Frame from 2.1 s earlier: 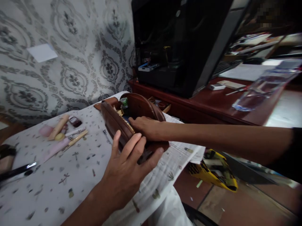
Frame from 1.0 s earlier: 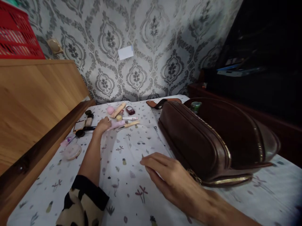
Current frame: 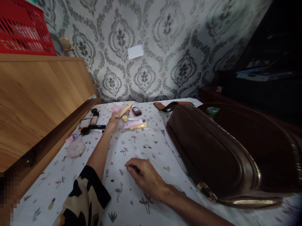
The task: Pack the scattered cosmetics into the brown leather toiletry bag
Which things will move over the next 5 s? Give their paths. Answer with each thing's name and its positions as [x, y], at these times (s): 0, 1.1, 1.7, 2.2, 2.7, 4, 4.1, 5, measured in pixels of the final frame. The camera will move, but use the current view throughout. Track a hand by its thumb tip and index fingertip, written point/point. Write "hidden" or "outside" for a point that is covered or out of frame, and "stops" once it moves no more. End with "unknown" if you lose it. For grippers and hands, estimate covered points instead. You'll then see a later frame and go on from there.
small pink round jar: [117, 109] hidden [111, 115] [116, 125] [118, 135] [136, 152] [136, 153] [139, 148]
right hand: [130, 167]/[124, 170] [130, 169]/[123, 170] [130, 169]/[124, 172] [131, 167]/[125, 171] [135, 161]/[129, 161] [130, 159]/[135, 150] [130, 161]/[135, 149] [136, 156]/[141, 141]

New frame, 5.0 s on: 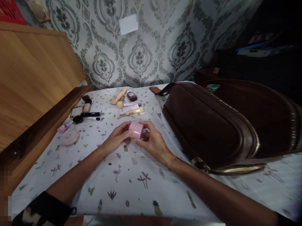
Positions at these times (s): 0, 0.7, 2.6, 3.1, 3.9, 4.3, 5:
small pink round jar: [136, 131] [136, 131] outside hidden hidden hidden hidden
left hand: [133, 130]/[136, 127] [133, 130]/[134, 121] [256, 171]/outside [211, 171]/[225, 151] [245, 178]/[254, 173] [256, 175]/[258, 173] [260, 171]/[265, 171]
right hand: [133, 138]/[138, 124] [138, 123]/[136, 133] [293, 109]/[291, 98] unknown

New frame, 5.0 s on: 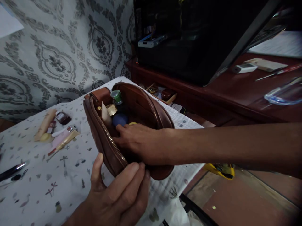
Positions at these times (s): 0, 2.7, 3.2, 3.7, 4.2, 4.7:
right hand: [127, 151]/[118, 146] outside [130, 135]/[129, 133] [131, 132]/[132, 130] [130, 131]/[132, 132] outside

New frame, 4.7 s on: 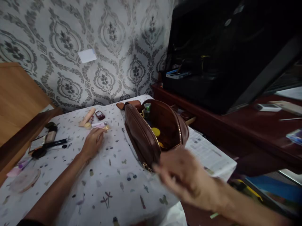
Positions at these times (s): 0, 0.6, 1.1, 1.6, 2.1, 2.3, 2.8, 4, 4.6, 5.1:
dark red bottle with white cap: [100, 115] [100, 115] [100, 115] [105, 113] [111, 113] [113, 115] [116, 117] [112, 134] [111, 144] [106, 145]
left hand: [103, 133]/[107, 132] [110, 119]/[107, 119] [101, 113]/[100, 111] [105, 113]/[106, 111] [110, 118]/[110, 113] [112, 116]/[110, 114] [117, 119]/[115, 114] [113, 140]/[114, 135] [112, 148]/[113, 141] [108, 148]/[106, 140]
right hand: [153, 164]/[165, 181] [103, 174]/[111, 179] [104, 173]/[113, 180] [104, 173]/[113, 177] [103, 173]/[114, 176] [103, 173]/[113, 178] [103, 172]/[114, 175] [111, 156]/[110, 155] [118, 145]/[121, 135] [119, 148]/[119, 136]

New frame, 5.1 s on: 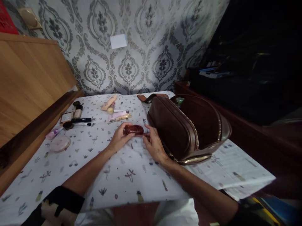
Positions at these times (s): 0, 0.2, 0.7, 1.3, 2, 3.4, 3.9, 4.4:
dark red bottle with white cap: [135, 130] [137, 131] [132, 134] [184, 110] [191, 113] [185, 115] stops
left hand: [134, 133]/[132, 126] [131, 126]/[130, 126] [123, 121]/[129, 135] [166, 103]/[167, 105] [186, 141]/[196, 124] [182, 141]/[195, 123] [141, 124]/[137, 114] [123, 122]/[119, 121]
right hand: [144, 136]/[143, 125] [141, 137]/[140, 128] [139, 137]/[138, 132] [218, 100]/[209, 90] [196, 111]/[191, 108] [189, 113]/[185, 110] [183, 190]/[162, 190] [170, 157]/[143, 163]

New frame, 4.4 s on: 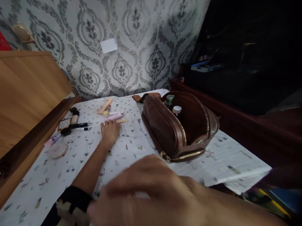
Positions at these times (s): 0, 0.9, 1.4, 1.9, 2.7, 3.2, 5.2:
beige foundation bottle with black cap: [75, 119] [75, 119] [75, 119] [75, 119] [75, 119] [75, 119] [85, 118]
left hand: [118, 124]/[114, 123] [114, 123]/[111, 119] [96, 123]/[93, 120] [91, 124]/[89, 124] [93, 124]/[92, 125] [95, 124]/[94, 125] [87, 116]/[84, 117]
right hand: [146, 155]/[124, 163] [121, 145]/[118, 146] [122, 151]/[116, 151] [122, 150]/[115, 150] [120, 152]/[115, 150] [123, 150]/[116, 152] [124, 151]/[117, 152]

